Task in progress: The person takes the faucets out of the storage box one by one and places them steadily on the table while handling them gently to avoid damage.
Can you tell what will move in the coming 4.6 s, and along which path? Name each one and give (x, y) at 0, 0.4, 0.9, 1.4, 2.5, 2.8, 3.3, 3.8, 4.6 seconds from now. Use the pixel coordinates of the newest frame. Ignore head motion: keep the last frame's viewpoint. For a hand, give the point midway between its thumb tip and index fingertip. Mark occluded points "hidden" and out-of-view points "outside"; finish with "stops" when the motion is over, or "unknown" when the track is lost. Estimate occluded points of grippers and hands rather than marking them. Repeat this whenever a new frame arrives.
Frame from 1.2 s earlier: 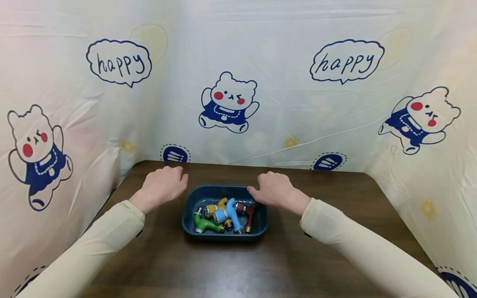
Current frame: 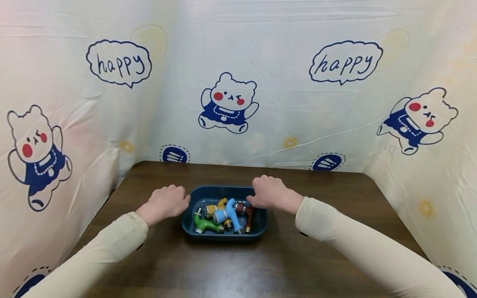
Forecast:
right hand: (246, 200) (245, 199) (244, 203) (243, 205) (240, 215) stops

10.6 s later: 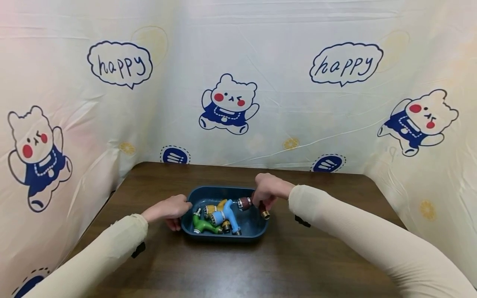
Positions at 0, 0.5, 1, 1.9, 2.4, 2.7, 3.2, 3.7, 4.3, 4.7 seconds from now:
dark red-brown faucet: (254, 204) (255, 204) (258, 202) (264, 200) (267, 198) (270, 197) (275, 197) (280, 196) (283, 197) (286, 198)
right hand: (251, 203) (252, 204) (256, 202) (262, 200) (265, 199) (269, 199) (273, 198) (278, 198) (281, 199) (284, 200)

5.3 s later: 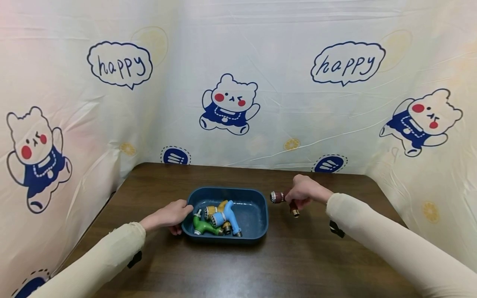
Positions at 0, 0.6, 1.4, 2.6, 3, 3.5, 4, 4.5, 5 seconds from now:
right hand: (286, 202) (287, 204) (290, 207) (294, 208) (294, 208) (294, 206) stops

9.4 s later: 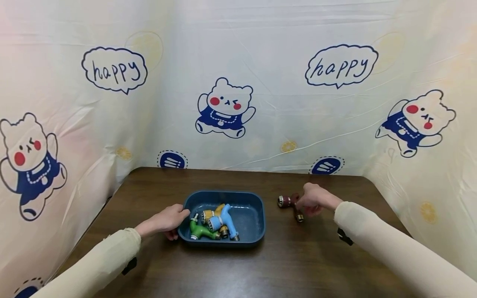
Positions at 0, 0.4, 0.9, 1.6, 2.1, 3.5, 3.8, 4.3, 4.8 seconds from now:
right hand: (295, 209) (296, 210) (294, 212) (291, 212) (288, 212) (281, 211) (278, 210) (276, 212) (270, 211)

